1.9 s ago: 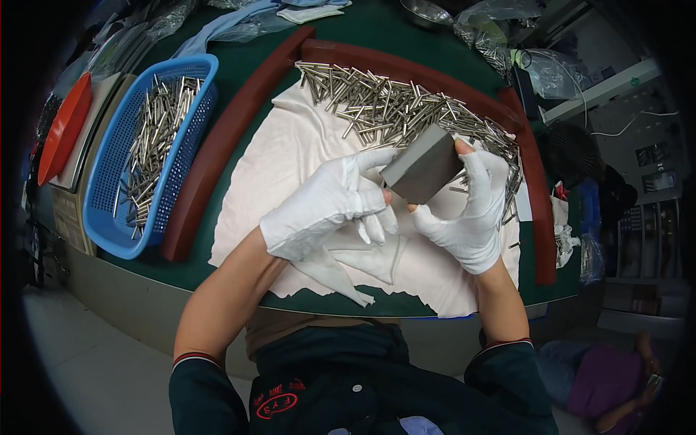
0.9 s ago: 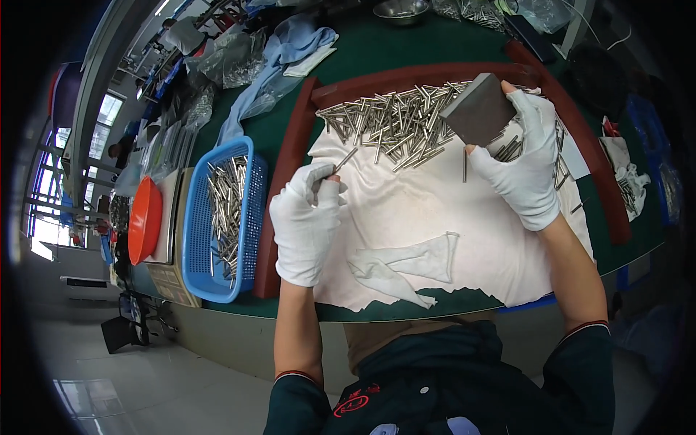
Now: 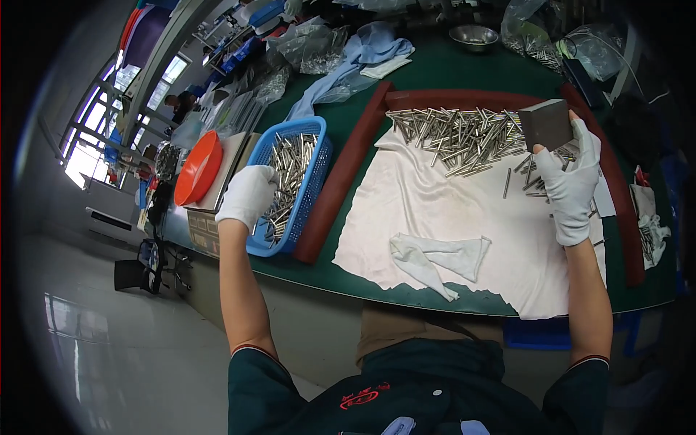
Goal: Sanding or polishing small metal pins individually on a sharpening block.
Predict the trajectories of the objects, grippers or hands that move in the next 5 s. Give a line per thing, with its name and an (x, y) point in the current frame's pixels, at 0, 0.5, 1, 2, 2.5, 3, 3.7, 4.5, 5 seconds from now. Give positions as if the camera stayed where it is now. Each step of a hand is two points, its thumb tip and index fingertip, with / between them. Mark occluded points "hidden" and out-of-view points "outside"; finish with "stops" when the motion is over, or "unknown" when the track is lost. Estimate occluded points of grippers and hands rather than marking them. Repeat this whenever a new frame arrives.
gray sanding block: (546, 125) (588, 108) (605, 109) (560, 125) (542, 142) (540, 142) (488, 174) (484, 170) (485, 169)
small metal pin: hidden hidden hidden (436, 141) (416, 152) (413, 154) (459, 179) (466, 197) (462, 193)
left hand: (266, 183)/(269, 179) (377, 106)/(379, 102) (510, 157)/(511, 153) (424, 143)/(433, 136) (407, 162)/(421, 151) (415, 161)/(427, 151) (458, 191)/(465, 171) (464, 197)/(479, 187) (451, 188)/(471, 180)
right hand: (534, 149)/(564, 115) (584, 121)/(597, 117) (601, 119)/(616, 121) (558, 132)/(574, 124) (540, 146)/(555, 133) (534, 157)/(554, 131) (492, 211)/(501, 143) (487, 209)/(498, 139) (485, 207)/(498, 137)

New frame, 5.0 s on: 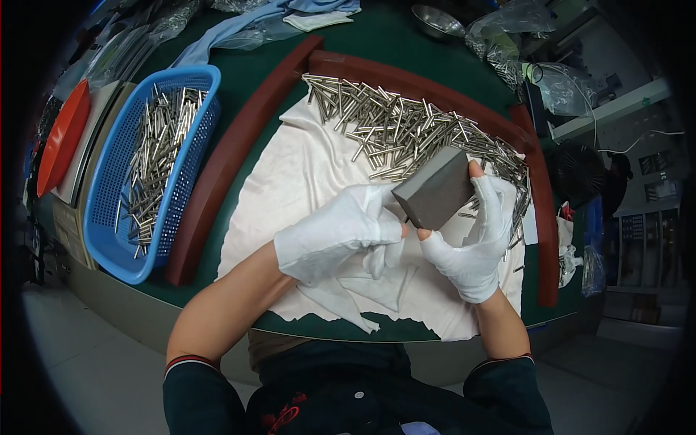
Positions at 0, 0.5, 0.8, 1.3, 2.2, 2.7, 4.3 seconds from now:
gray sanding block: (435, 188) (436, 191) (438, 186) (437, 184) (442, 193) (441, 190) (454, 186)
small metal pin: (407, 220) (408, 223) (412, 224) (409, 220) (400, 204) (402, 207) (406, 202)
right hand: (420, 229)/(470, 161) (421, 229)/(474, 163) (420, 229)/(478, 164) (417, 225)/(481, 163) (424, 227)/(483, 167) (421, 228)/(483, 166) (434, 218)/(497, 164)

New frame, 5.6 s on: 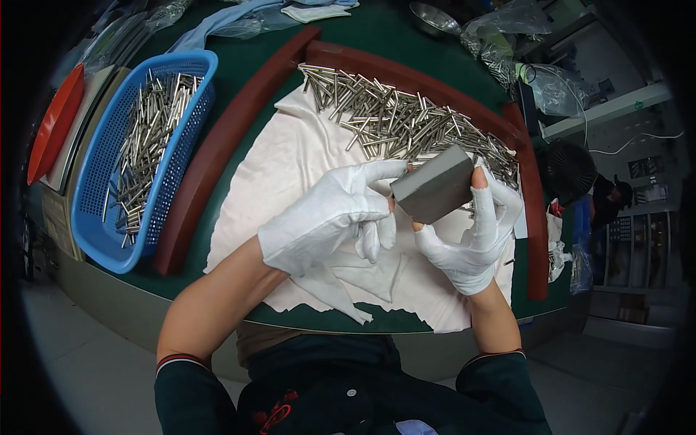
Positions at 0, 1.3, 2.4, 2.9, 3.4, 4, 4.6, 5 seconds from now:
gray sanding block: (434, 186) (428, 181) (426, 178) (423, 179) (426, 181) (458, 169) (513, 154) (536, 151)
small metal pin: (391, 196) (390, 193) (394, 199) (392, 203) (390, 200) (366, 132) (196, 111) hidden
left hand: (393, 208)/(411, 198) (395, 198)/(398, 168) (389, 212)/(401, 177) (386, 218)/(402, 186) (388, 213)/(399, 172) (364, 157)/(371, 116) (179, 136)/(189, 112) (108, 173)/(111, 165)
right hand: (415, 218)/(475, 165) (417, 217)/(464, 152) (414, 216)/(458, 148) (415, 221)/(451, 151) (415, 218)/(467, 158) (435, 204)/(490, 156) (484, 169)/(541, 153) (516, 156)/(551, 158)

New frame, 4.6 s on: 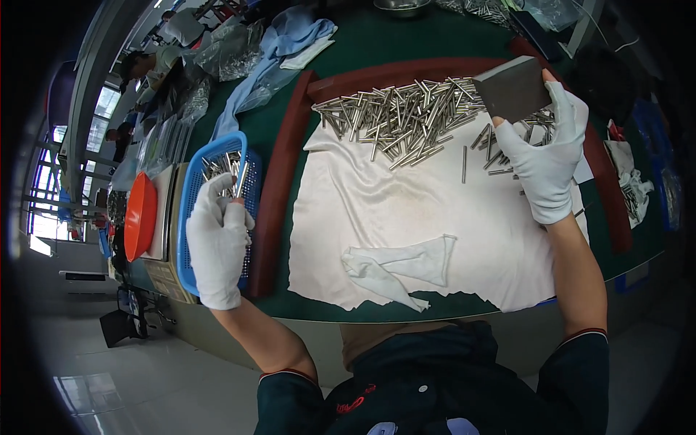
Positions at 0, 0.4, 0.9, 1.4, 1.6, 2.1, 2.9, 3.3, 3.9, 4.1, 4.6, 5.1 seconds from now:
gray sanding block: (513, 90) (542, 74) (539, 73) (535, 75) (527, 79) (498, 101) (419, 171) (415, 172) (409, 167) (412, 169) (416, 172) (421, 174)
small metal pin: hidden hidden hidden hidden (423, 142) (362, 167) (390, 198) (392, 203) (403, 208) stops
left hand: (235, 201)/(237, 183) (199, 238)/(200, 232) (450, 135)/(449, 130) (458, 127)/(447, 123) (423, 139)/(421, 141) (357, 182)/(357, 165) (382, 208)/(396, 173) (391, 213)/(399, 174) (400, 211)/(405, 176) (397, 215)/(409, 181) (391, 221)/(406, 191) (395, 217)/(408, 184)
right hand: (496, 122)/(539, 73) (522, 91)/(565, 72) (517, 89)/(563, 75) (513, 93)/(558, 75) (509, 100)/(552, 77) (485, 128)/(518, 85) (435, 208)/(427, 135) (429, 211)/(422, 137) (425, 209)/(422, 127) (423, 211)/(425, 128) (427, 212)/(427, 129) (434, 209)/(435, 130)

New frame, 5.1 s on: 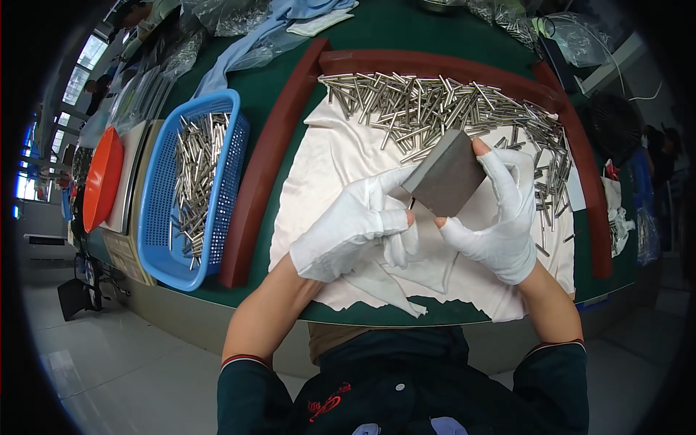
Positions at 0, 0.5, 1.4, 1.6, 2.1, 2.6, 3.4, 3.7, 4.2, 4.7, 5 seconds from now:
gray sanding block: (444, 174) (446, 175) (445, 160) (444, 165) (453, 172) (449, 169) (447, 176) (478, 152) (450, 165) stops
small metal pin: (412, 204) (408, 197) (415, 194) (413, 194) (414, 193) (412, 192) (413, 197) (421, 183) (420, 196) (417, 193) (414, 192)
left hand: (412, 216)/(421, 180) (405, 204)/(416, 170) (414, 209)/(430, 170) (408, 207)/(424, 171) (408, 202)/(430, 175) (409, 204)/(431, 173) (406, 214)/(433, 185) (410, 214)/(433, 171) (414, 209)/(430, 171) (415, 210)/(429, 173) (411, 205)/(429, 172)
right hand: (445, 212)/(474, 135) (441, 210)/(476, 139) (443, 205)/(476, 128) (441, 206)/(475, 132) (445, 207)/(483, 131) (445, 207)/(478, 131) (440, 211)/(474, 135) (456, 198)/(508, 120) (450, 206)/(476, 131) (447, 207)/(473, 134) (444, 204)/(472, 135)

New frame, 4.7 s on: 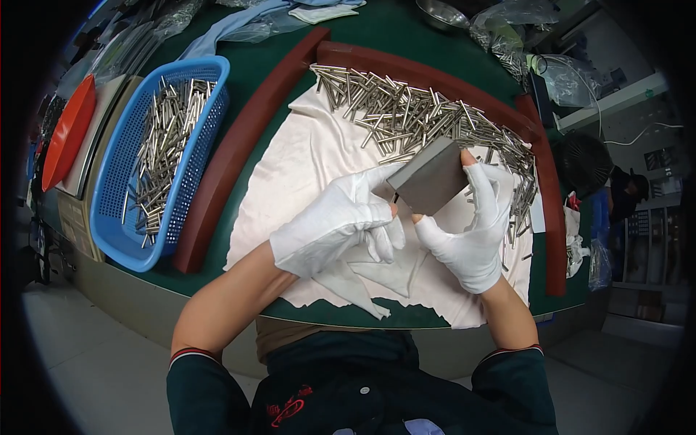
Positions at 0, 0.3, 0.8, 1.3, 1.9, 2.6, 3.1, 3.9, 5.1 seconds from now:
gray sanding block: (428, 177) (427, 176) (425, 172) (424, 172) (417, 186) (426, 181) (430, 177) (435, 180) (488, 156)
small metal pin: (395, 198) (392, 196) (391, 192) (392, 196) (389, 213) (394, 206) (397, 200) (399, 171) (372, 157)
left hand: (394, 214)/(407, 181) (392, 209)/(408, 179) (390, 205)/(407, 183) (390, 212)/(402, 174) (381, 225)/(400, 183) (394, 223)/(405, 184) (398, 214)/(398, 170) (394, 209)/(391, 154) (370, 181)/(368, 135)
right hand: (420, 216)/(461, 151) (418, 212)/(460, 151) (414, 216)/(452, 149) (417, 215)/(453, 145) (419, 222)/(445, 152) (419, 220)/(455, 153) (419, 215)/(467, 160) (424, 212)/(480, 163) (464, 188)/(523, 147)

